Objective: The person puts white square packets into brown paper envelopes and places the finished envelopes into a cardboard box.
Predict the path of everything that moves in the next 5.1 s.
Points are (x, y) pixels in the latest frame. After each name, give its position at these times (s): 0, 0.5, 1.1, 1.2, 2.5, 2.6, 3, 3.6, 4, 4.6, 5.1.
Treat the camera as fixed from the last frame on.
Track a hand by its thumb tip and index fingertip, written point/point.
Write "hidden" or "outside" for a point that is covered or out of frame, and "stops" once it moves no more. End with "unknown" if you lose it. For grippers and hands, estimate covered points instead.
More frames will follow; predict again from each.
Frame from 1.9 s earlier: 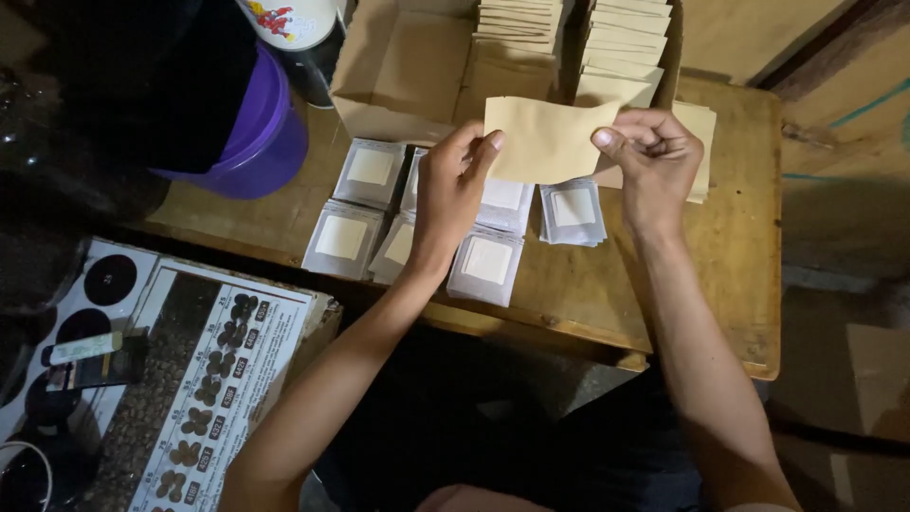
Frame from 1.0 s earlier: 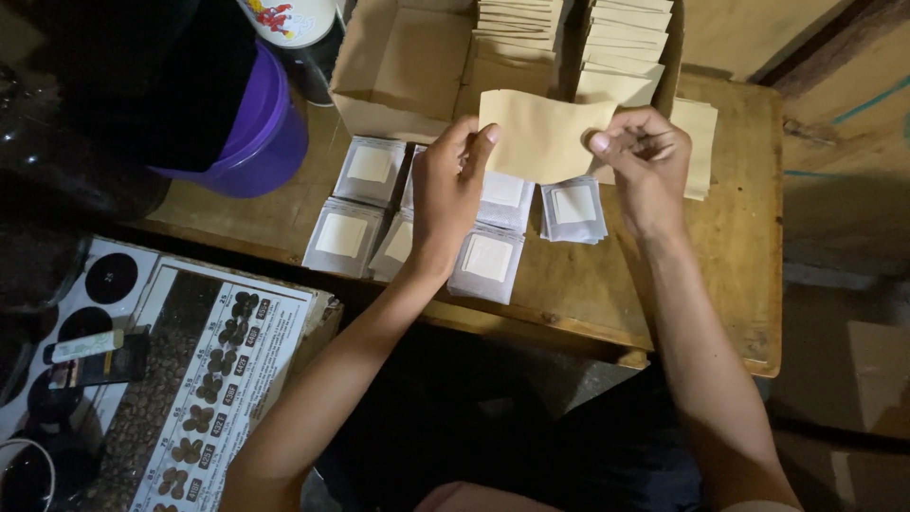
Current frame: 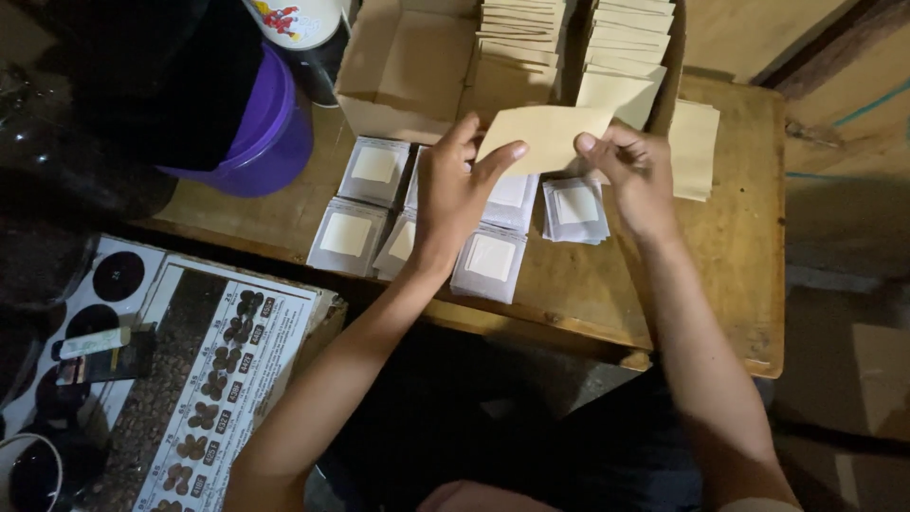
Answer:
brown paper envelope: (545, 138) (540, 143) (535, 144) (538, 145) (561, 126) (562, 128) (553, 128) (544, 145) (553, 135) (498, 140) (425, 124)
left hand: (517, 146)/(498, 129) (514, 158)/(489, 165) (525, 150)/(490, 162) (506, 127)/(486, 176) (507, 136)/(494, 167) (507, 137)/(496, 171) (490, 135)/(502, 139) (492, 122)/(510, 112) (490, 129)/(503, 122) (543, 170)/(435, 98) (457, 108)/(372, 93)
right hand: (578, 139)/(575, 154) (571, 149)/(571, 158) (574, 162)/(562, 146) (581, 153)/(568, 144) (589, 159)/(574, 140) (592, 157)/(577, 139) (602, 149)/(584, 127) (586, 170)/(575, 143) (596, 169)/(587, 131) (508, 240)/(501, 202) (621, 161)/(621, 152)

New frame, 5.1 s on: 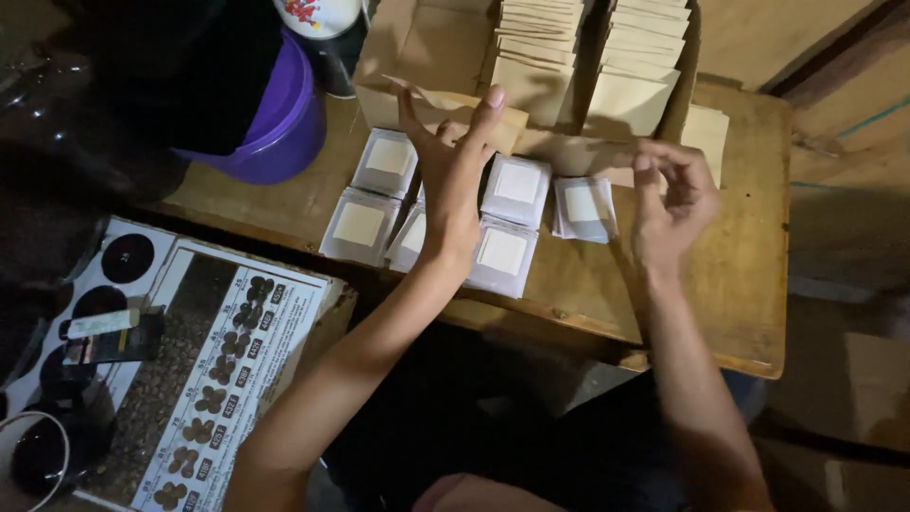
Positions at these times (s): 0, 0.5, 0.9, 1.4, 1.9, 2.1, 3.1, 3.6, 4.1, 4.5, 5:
brown paper envelope: (458, 112) (451, 124) (452, 132) (466, 141) (476, 145) (477, 147) (517, 161) (517, 158) (551, 175) (564, 181) (565, 176)
white square packet: (586, 205) (580, 207) (589, 208) (625, 210) (590, 208) (576, 202) (586, 203) (572, 209) (594, 217) hidden hidden
left hand: (496, 96)/(403, 81) (480, 108)/(409, 91) (479, 118)/(411, 104) (497, 128)/(423, 108) (502, 133)/(431, 115) (506, 136)/(433, 114) (559, 156)/(466, 135) (546, 145)/(463, 134) (591, 169)/(503, 139) (592, 187)/(520, 152) (577, 170)/(522, 157)
right hand: (645, 156)/(645, 147) (570, 218)/(616, 203) (581, 218)/(617, 202) (620, 214)/(644, 220) (595, 209)/(608, 203) (592, 207)/(599, 198) (587, 200)/(584, 190) (577, 216)/(612, 192) (599, 216)/(634, 179) (598, 220)/(631, 168) (600, 200)/(649, 143)

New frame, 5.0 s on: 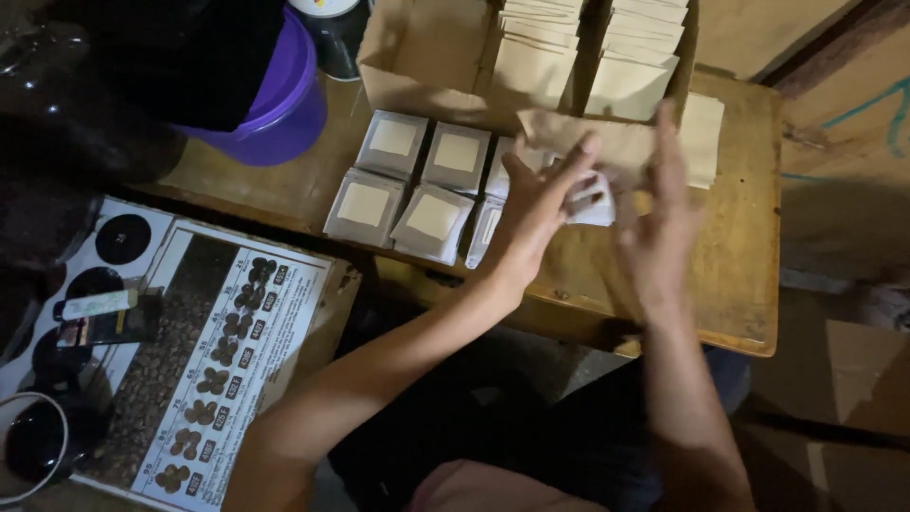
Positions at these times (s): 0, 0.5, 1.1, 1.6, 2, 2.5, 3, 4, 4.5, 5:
brown paper envelope: (583, 148) (622, 179) (587, 64) (542, 65) (533, 81) (532, 81) (534, 82) (534, 66) stops
brown paper envelope: (698, 138) (698, 138) (698, 138) (698, 138) (698, 138) (698, 138) (698, 138) (698, 138) (698, 138) (716, 132)
left hand: (601, 135)/(535, 133) (604, 175)/(607, 164) (542, 73)/(536, 58) (497, 60)/(509, 47) (487, 72)/(499, 79) (495, 75)/(496, 105) (494, 77)/(493, 109) (495, 89)/(500, 49) (528, 110)/(535, 89) (557, 124)/(561, 104)
right hand: (613, 175)/(667, 113) (641, 162)/(697, 92) (611, 80)/(629, 89) (590, 95)/(569, 100) (560, 111)/(572, 102) (559, 118)/(579, 87) (563, 118)/(566, 106) (638, 31)/(643, 41) (766, 122)/(773, 110) (715, 135)/(738, 134)

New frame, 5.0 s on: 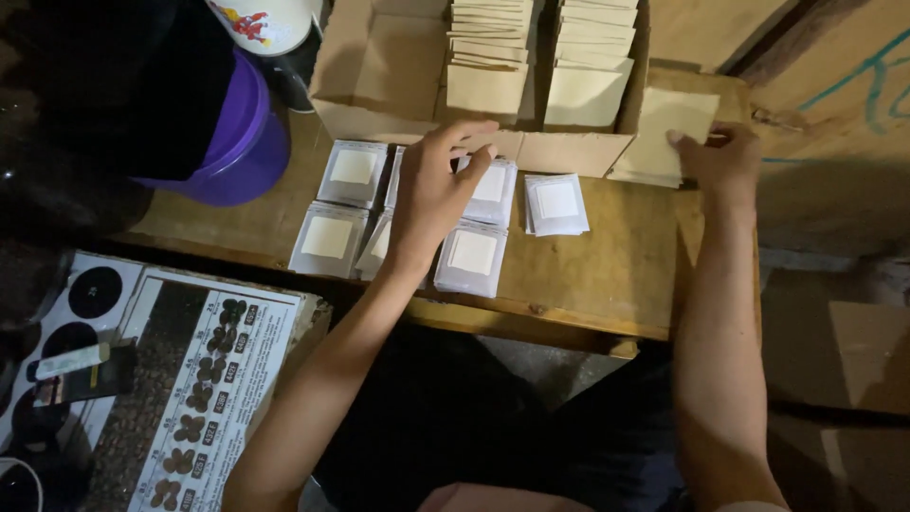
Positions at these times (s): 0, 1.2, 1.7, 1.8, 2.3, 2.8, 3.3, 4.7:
brown paper envelope: (670, 134) (498, 108) (503, 115) (502, 115) (504, 112) (511, 114) (509, 119) (464, 124)
left hand: (493, 148)/(496, 126) (455, 114)/(449, 146) (458, 119)/(449, 157) (458, 119)/(449, 157) (462, 111)/(440, 155) (470, 121)/(451, 159) (465, 118)/(452, 153) (485, 154)/(411, 75)
right hand: (673, 135)/(698, 131) (542, 112)/(571, 78) (542, 121)/(578, 109) (542, 121)/(574, 104) (562, 104)/(558, 130) (549, 133)/(556, 139) (570, 138)/(555, 126) (499, 196)/(507, 197)

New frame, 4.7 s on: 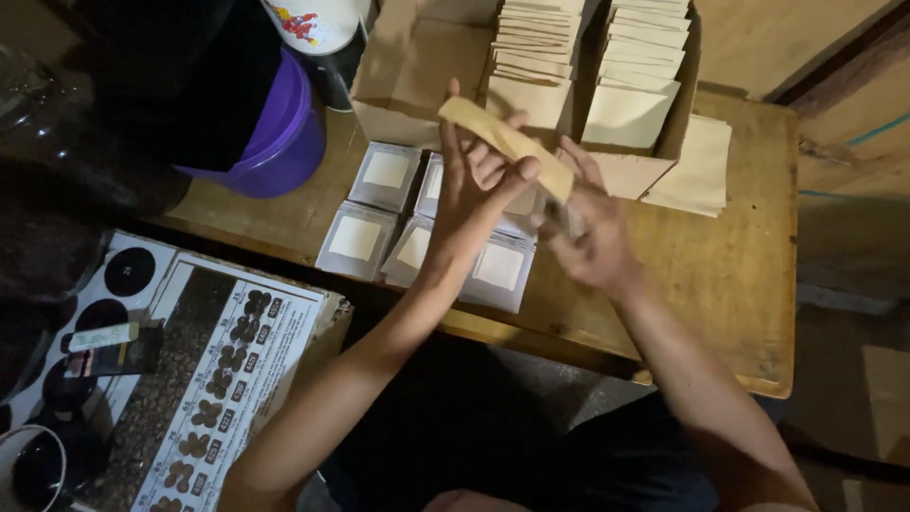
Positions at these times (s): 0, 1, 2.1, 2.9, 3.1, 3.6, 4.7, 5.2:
brown paper envelope: (508, 145) (502, 154) (455, 143) (485, 169) (495, 179) (502, 182) (515, 192) (540, 210)
white square packet: hidden hidden (584, 223) (626, 210) (611, 214) (599, 230) (584, 227) hidden
left hand: (524, 175)/(455, 89) (511, 168)/(452, 86) (448, 139)/(404, 97) (465, 162)/(442, 136) (475, 153)/(459, 150) (482, 158)/(456, 145) (498, 171)/(467, 156) (517, 183)/(493, 177)
right hand: (533, 217)/(542, 218) (529, 213)/(523, 196) (568, 240)/(625, 212) (627, 224)/(654, 213) (603, 223)/(627, 219) (593, 228)/(607, 224) (584, 232)/(611, 224) (548, 243)/(564, 221)

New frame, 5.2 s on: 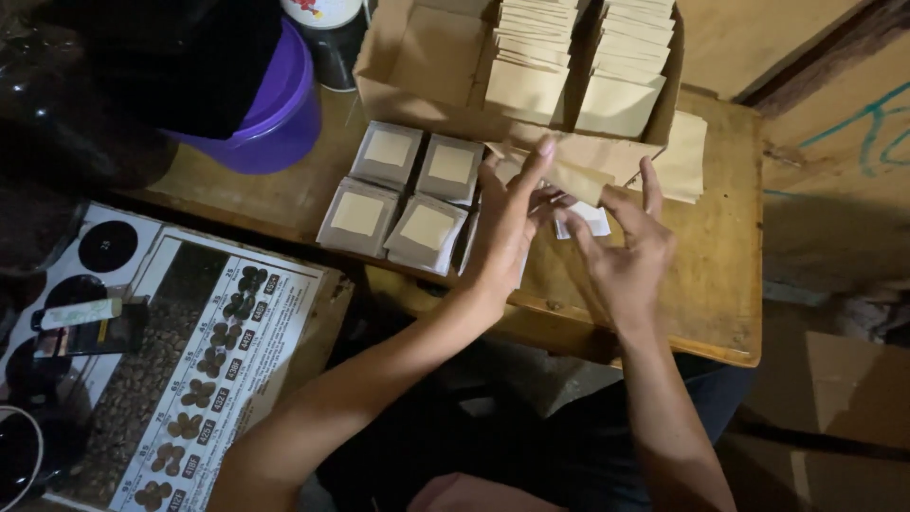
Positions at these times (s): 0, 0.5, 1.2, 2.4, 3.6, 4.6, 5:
brown paper envelope: (560, 174) (614, 209) (724, 74) (640, 89) stops
brown paper envelope: (680, 155) (680, 155) (680, 155) (680, 155) (718, 136) (577, 103) (574, 120)
left hand: (549, 140)/(507, 148) (611, 224)/(609, 196) (681, 67)/(678, 54) (590, 98)/(604, 62) (554, 114)/(558, 90) (527, 109)/(511, 131) (535, 110)/(518, 126)
right hand: (563, 209)/(581, 185) (640, 223)/(644, 213) (760, 62)/(773, 70) (724, 80)/(738, 58) (739, 145)/(744, 157) (617, 106)/(634, 92) (613, 125)/(646, 72)

